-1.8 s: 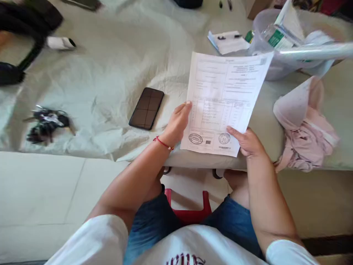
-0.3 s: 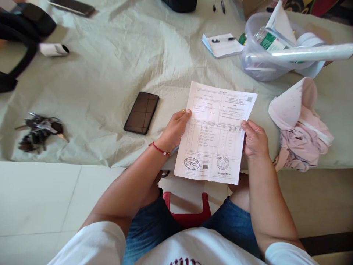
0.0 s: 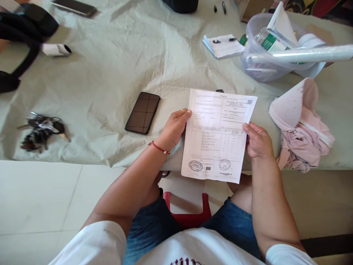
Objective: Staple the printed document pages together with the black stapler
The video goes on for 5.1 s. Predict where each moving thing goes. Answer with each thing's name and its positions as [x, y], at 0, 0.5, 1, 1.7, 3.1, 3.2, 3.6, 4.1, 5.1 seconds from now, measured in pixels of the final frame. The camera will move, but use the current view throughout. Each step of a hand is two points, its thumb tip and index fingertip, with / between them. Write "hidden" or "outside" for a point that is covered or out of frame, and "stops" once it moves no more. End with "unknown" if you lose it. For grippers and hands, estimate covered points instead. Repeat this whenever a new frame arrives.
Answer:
stack of printed document pages: [217, 136] [221, 139] [223, 151] [220, 146] [223, 151] stops
left hand: [196, 110]/[192, 118] [199, 114]/[191, 120] [205, 117]/[198, 125] [212, 118]/[204, 129] [208, 124]/[201, 133] [208, 124]/[201, 133] [207, 124]/[200, 133] [206, 123]/[201, 133] [204, 129]/[205, 136]
right hand: [241, 123]/[237, 123] [244, 127]/[240, 127] [259, 124]/[257, 123] [218, 118]/[212, 111] [211, 124]/[203, 119] [211, 124]/[203, 121] [217, 122]/[208, 119] [221, 122]/[214, 121] [224, 121]/[221, 126]

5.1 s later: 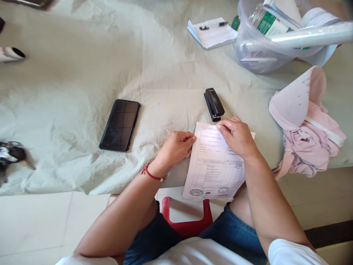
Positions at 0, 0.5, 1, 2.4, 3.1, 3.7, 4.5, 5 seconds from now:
stack of printed document pages: [216, 162] [215, 161] [214, 160] [210, 163] [211, 162] [210, 163] [213, 162] [207, 161]
black stapler: [214, 104] [214, 104] [214, 104] [208, 113] stops
left hand: [195, 137]/[197, 146] [193, 137]/[196, 144] [193, 137]/[195, 144] [190, 129]/[184, 139] [193, 127]/[194, 132] [200, 131]/[196, 135] [201, 135]/[191, 143] [191, 131]/[188, 138]
right hand: [218, 125]/[215, 131] [219, 126]/[217, 131] [221, 116]/[221, 101] [207, 128]/[199, 125] [205, 127]/[207, 135] [205, 134]/[209, 140] [208, 130]/[213, 139] [214, 132]/[218, 138]

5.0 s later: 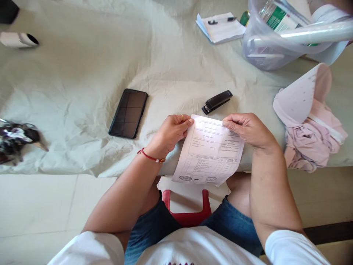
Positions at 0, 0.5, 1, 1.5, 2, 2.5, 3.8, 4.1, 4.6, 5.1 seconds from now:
stack of printed document pages: [211, 151] [208, 150] [206, 147] [207, 146] [206, 144] [208, 144] [214, 152] [214, 148] [217, 156] [215, 157]
left hand: [197, 121]/[194, 128] [190, 119]/[188, 127] [182, 117]/[177, 124] [181, 115]/[177, 123] [182, 116]/[177, 122] [185, 114]/[180, 120] [192, 125]/[188, 129] [196, 125]/[189, 129] [205, 137]/[199, 140] [211, 138]/[207, 145]
right hand: [220, 124]/[222, 130] [224, 122]/[225, 128] [238, 106]/[236, 107] [230, 116]/[229, 116] [231, 116]/[226, 116] [233, 113]/[236, 100] [238, 120]/[239, 124] [242, 121]/[242, 124] [227, 116]/[225, 120] [215, 127]/[223, 136]

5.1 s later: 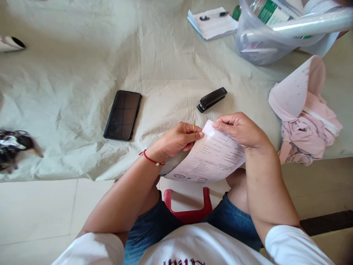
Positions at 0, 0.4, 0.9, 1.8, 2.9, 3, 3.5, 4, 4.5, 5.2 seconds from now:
stack of printed document pages: [211, 155] [207, 156] [206, 156] [207, 151] [203, 143] [203, 140] [205, 134] [207, 132] [211, 142] [214, 156]
left hand: [207, 136]/[203, 143] [193, 130]/[200, 137] [197, 132]/[193, 142] [195, 128]/[192, 136] [178, 118]/[175, 125] [175, 116]/[173, 123] [173, 112]/[173, 118] [174, 113]/[171, 117] [186, 120]/[183, 126] [185, 125]/[188, 130]
right hand: [210, 125]/[219, 134] [206, 122]/[213, 132] [202, 123]/[204, 130] [207, 120]/[211, 129] [236, 106]/[238, 103] [239, 105]/[237, 107] [228, 115]/[228, 119] [237, 120]/[236, 123] [239, 114]/[246, 118] [232, 116]/[239, 121]

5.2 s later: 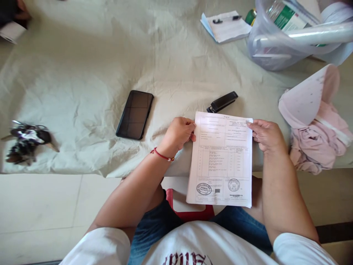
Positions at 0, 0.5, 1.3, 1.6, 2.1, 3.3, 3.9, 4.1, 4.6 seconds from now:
stack of printed document pages: [222, 160] [219, 158] [216, 161] [215, 163] [214, 167] [215, 167] [215, 152] [215, 137] [223, 121]
black stapler: [223, 102] [223, 102] [213, 105] [210, 106] [210, 102] [212, 102] [208, 96] [208, 96] hidden
left hand: [194, 127]/[197, 132] [197, 127]/[197, 127] [194, 128]/[194, 130] [195, 129]/[197, 130] [198, 129]/[199, 132] [198, 128]/[201, 134] [200, 121]/[199, 125] [188, 107]/[185, 110] [198, 107]/[192, 118]
right hand: [241, 121]/[247, 126] [238, 106]/[236, 89] [218, 111]/[206, 109] [216, 112]/[203, 107] [223, 119]/[210, 108] [214, 117]/[209, 111] [271, 99]/[260, 102] [252, 109]/[240, 114] [238, 115]/[241, 109]

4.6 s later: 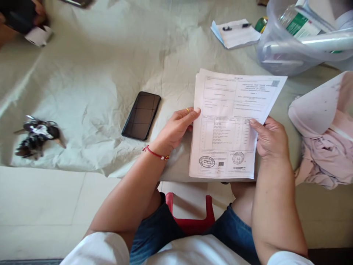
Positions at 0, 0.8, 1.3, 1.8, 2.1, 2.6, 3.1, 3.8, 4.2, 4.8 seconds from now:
stack of printed document pages: [230, 125] [221, 122] [205, 123] [215, 128] [215, 126] [212, 124] [190, 124] [193, 121] [194, 123] [197, 123]
stamped printed page: hidden [233, 122] [263, 98] [283, 106] [302, 114] [316, 115] [238, 120] [235, 122] [239, 122] [244, 116]
left hand: [205, 110]/[199, 121] [205, 114]/[205, 115] [204, 116]/[199, 119] [201, 118]/[201, 121] [199, 117]/[199, 119] [197, 116]/[195, 118] [195, 115]/[192, 117] [191, 113]/[189, 114] [186, 117]/[177, 105] [189, 111]/[192, 117]
right hand: [246, 120]/[249, 114] [248, 120]/[250, 116] [271, 115]/[272, 110] unknown

